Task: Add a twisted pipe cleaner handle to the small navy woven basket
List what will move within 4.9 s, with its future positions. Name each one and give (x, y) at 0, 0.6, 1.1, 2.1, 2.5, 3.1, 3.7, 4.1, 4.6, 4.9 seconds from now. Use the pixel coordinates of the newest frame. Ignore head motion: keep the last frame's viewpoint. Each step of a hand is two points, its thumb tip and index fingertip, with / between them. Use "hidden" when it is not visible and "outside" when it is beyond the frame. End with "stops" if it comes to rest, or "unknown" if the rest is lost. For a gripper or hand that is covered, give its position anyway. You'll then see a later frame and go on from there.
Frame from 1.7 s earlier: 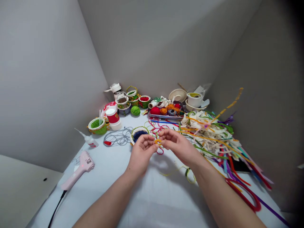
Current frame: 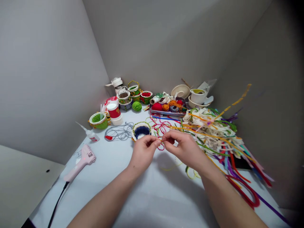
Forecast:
short orange-yellow twisted pipe cleaner: (161, 141) (161, 139) (159, 141) (158, 135) (158, 134) (158, 134) (156, 135) (155, 132) (157, 139) (160, 139)
left hand: (161, 141)/(162, 143) (162, 140)/(162, 141) (159, 142)/(160, 145) (159, 136)/(155, 135) (160, 137)/(155, 135) (160, 136)/(156, 135) (160, 137)/(156, 136) (158, 135)/(151, 130) (160, 141)/(154, 135) (163, 143)/(156, 136)
right hand: (167, 143)/(163, 144) (164, 139)/(164, 141) (161, 141)/(161, 145) (161, 135)/(162, 136) (162, 135)/(163, 135) (161, 134)/(162, 134) (160, 136)/(162, 136) (162, 130)/(159, 132) (158, 140)/(156, 142) (161, 140)/(160, 142)

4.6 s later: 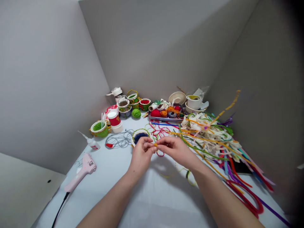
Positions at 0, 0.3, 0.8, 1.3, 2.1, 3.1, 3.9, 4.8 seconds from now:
short orange-yellow twisted pipe cleaner: (155, 145) (158, 145) (158, 144) (157, 144) (161, 149) (159, 145) (160, 144) (158, 146)
left hand: (158, 147)/(152, 141) (161, 149)/(155, 142) (159, 149)/(160, 145) (156, 146)/(158, 148) (161, 151)/(162, 152) (161, 147)/(159, 150) (159, 150)/(162, 147) (158, 149)/(158, 150)
right hand: (156, 146)/(155, 148) (159, 146)/(158, 148) (158, 141)/(159, 143) (158, 142)/(159, 145) (162, 148)/(162, 151) (159, 144)/(160, 147) (160, 144)/(162, 147) (159, 146)/(160, 150)

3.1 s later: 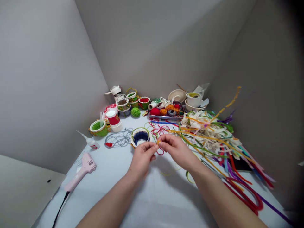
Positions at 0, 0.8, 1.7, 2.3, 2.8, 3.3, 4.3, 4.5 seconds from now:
left hand: (160, 146)/(158, 149) (158, 149)/(161, 146) (157, 147)/(157, 148) (160, 147)/(159, 151) (162, 148)/(160, 152) (162, 151)/(161, 155) (155, 142)/(155, 141) (153, 140)/(153, 142)
right hand: (158, 143)/(159, 145) (160, 142)/(161, 145) (158, 145)/(159, 149) (160, 146)/(159, 150) (160, 147)/(159, 150) (160, 148)/(161, 152) (158, 141)/(157, 143) (155, 140)/(154, 143)

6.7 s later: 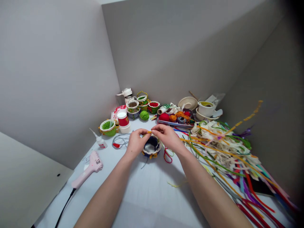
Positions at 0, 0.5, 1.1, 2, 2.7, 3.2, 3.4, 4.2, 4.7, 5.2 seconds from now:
right hand: (152, 131)/(151, 131) (152, 130)/(152, 134) (153, 132)/(152, 133) (155, 129)/(152, 131) (154, 131)/(153, 135) (154, 132)/(156, 136) stops

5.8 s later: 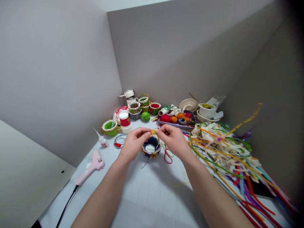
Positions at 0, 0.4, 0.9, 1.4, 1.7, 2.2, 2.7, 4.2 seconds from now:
left hand: (153, 133)/(153, 132) (154, 135)/(152, 134) (155, 133)/(152, 133) (156, 134)/(153, 133) (156, 136)/(154, 134) (156, 137)/(155, 137) (153, 138)/(158, 140) (159, 139)/(158, 141)
right hand: (157, 132)/(159, 136) (156, 133)/(157, 137) (156, 132)/(157, 136) (156, 134)/(157, 137) (156, 133)/(158, 136) (156, 137)/(158, 140) stops

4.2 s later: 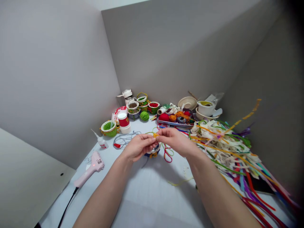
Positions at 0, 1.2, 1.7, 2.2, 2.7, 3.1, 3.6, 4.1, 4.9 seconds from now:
short orange-yellow twisted pipe cleaner: (155, 136) (155, 135) (153, 134) (152, 133) (153, 133) (152, 130) (153, 129) (150, 130) (150, 130)
left hand: (157, 139)/(157, 141) (157, 137)/(156, 139) (154, 136)/(154, 137) (152, 137)/(152, 137) (154, 135)/(153, 137) (153, 132)/(151, 133) (154, 132)/(152, 131) (153, 132)/(149, 132) (152, 133)/(151, 133)
right hand: (156, 138)/(154, 141) (157, 137)/(155, 141) (156, 136)/(153, 138) (157, 135)/(152, 135) (155, 136)/(152, 136) (154, 134)/(152, 136) (156, 130)/(155, 133) (153, 131)/(151, 135) (154, 133)/(153, 134)

